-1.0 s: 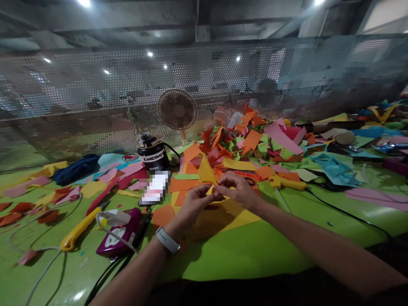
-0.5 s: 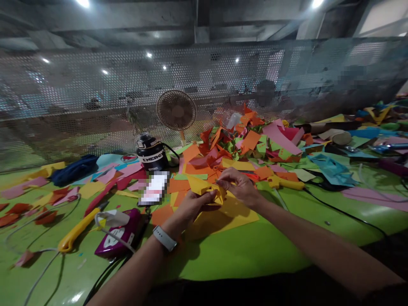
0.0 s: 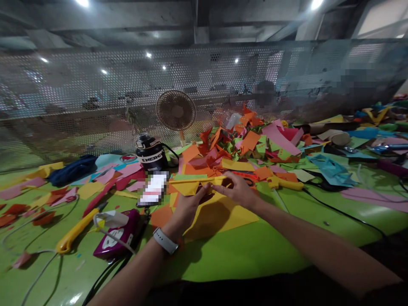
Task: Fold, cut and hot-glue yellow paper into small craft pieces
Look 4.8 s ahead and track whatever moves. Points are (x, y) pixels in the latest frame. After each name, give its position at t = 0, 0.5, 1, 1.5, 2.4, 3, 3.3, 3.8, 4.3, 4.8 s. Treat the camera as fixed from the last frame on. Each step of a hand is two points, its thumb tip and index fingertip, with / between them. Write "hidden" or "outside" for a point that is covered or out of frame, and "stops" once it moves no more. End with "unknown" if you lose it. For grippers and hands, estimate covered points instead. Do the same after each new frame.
left hand: (211, 185)/(208, 182) (213, 186)/(210, 183) (203, 178)/(201, 179) (209, 181)/(207, 188) (209, 182)/(208, 184) (213, 183)/(211, 190) (213, 184)/(211, 190) (214, 187)/(214, 188) stops
right hand: (213, 187)/(218, 184) (217, 181)/(222, 184) (259, 143)/(244, 158) (232, 172)/(236, 180) (220, 194)/(214, 191) (216, 187)/(219, 191) (215, 188)/(220, 191) (216, 188)/(221, 188) stops

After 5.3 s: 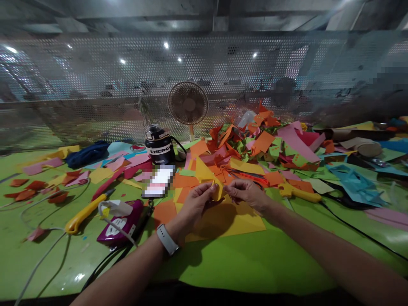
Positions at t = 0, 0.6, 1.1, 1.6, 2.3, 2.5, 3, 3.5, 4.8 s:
right hand: (224, 189)/(229, 195) (223, 190)/(229, 193) (223, 191)/(229, 194) (222, 190)/(229, 194) (221, 191)/(229, 195) (218, 193)/(227, 198) (216, 194)/(224, 199) (216, 190)/(221, 197) (215, 201)/(215, 207)

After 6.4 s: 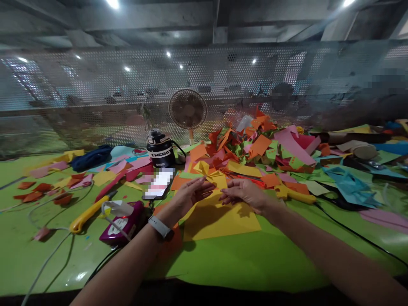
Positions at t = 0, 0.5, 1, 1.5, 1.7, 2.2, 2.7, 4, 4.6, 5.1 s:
left hand: (206, 179)/(207, 182) (207, 181)/(204, 185) (215, 189)/(211, 195) (213, 185)/(212, 189) (213, 185)/(214, 190) (214, 186)/(214, 194) (213, 184)/(212, 192) (220, 194)/(218, 196) (219, 193)/(217, 195) (216, 189)/(214, 188)
right hand: (219, 192)/(225, 192) (228, 188)/(223, 179) (221, 206)/(213, 200) (219, 196)/(220, 200) (220, 195)/(223, 199) (221, 195)/(224, 199) (221, 196)/(223, 200) (222, 198)/(226, 201) (219, 196)/(223, 200) (223, 187)/(225, 183)

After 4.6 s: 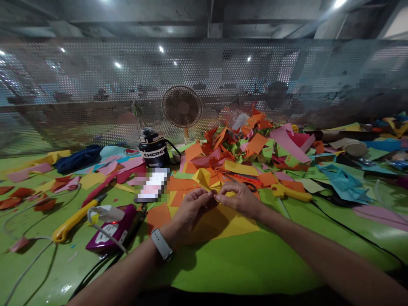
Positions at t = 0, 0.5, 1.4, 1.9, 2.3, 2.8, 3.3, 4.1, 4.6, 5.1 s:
left hand: (216, 194)/(213, 196) (213, 190)/(211, 189) (213, 191)/(210, 192) (214, 194)/(210, 197) (211, 189)/(210, 192) (217, 196)/(226, 204) (219, 198)/(226, 207) (224, 202)/(225, 215) (224, 206)/(221, 220) (224, 215)/(223, 229)
right hand: (216, 198)/(221, 202) (220, 188)/(222, 183) (216, 186)/(215, 202) (215, 187)/(225, 201) (218, 184)/(226, 197) (219, 182)/(228, 197) (217, 186)/(225, 202) (214, 191)/(222, 204) (247, 156)/(247, 174) unknown

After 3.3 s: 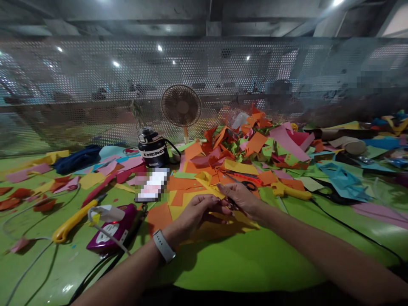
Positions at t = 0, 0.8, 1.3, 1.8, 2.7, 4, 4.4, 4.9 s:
folded yellow paper piece: (211, 186) (208, 184) (214, 184) (214, 184) (225, 188) (219, 195) (223, 191) (223, 194)
left hand: (219, 197)/(226, 206) (224, 201)/(226, 213) (225, 205)/(221, 218) (225, 214)/(223, 228) (219, 198)/(212, 195) (207, 198)/(200, 191) (211, 201)/(202, 195) (211, 199)/(215, 195)
right hand: (217, 185)/(226, 201) (214, 190)/(223, 203) (247, 155)/(247, 173) unknown

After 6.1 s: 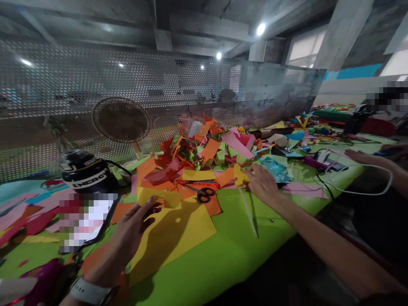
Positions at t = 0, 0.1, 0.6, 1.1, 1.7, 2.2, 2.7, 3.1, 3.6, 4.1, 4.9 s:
folded yellow paper piece: (158, 198) (158, 197) (153, 194) (174, 178) (197, 173) (194, 163) (197, 171) (197, 171) (166, 187) (165, 189) (173, 185)
yellow hot glue gun: (242, 176) (242, 175) (232, 169) (214, 184) (228, 171) (225, 175) (258, 159) (262, 157) (211, 165) (195, 173) (196, 172)
left hand: (155, 200)/(155, 200) (154, 201)/(154, 201) (150, 198)/(152, 199) (175, 180)/(176, 184) (205, 176)/(196, 178) (210, 170)/(195, 170) (211, 176)/(197, 179) (189, 165)/(188, 178) (155, 188)/(149, 191) (150, 192)/(146, 195) (161, 195)/(155, 187)
right hand: (251, 181)/(242, 173) (250, 181)/(244, 173) (237, 178)/(234, 170) (221, 189)/(216, 177) (234, 179)/(230, 167) (232, 179)/(227, 171) (248, 166)/(248, 162) (249, 164)/(251, 161) (202, 176)/(204, 172) (184, 178)/(189, 174) (184, 180)/(190, 172)

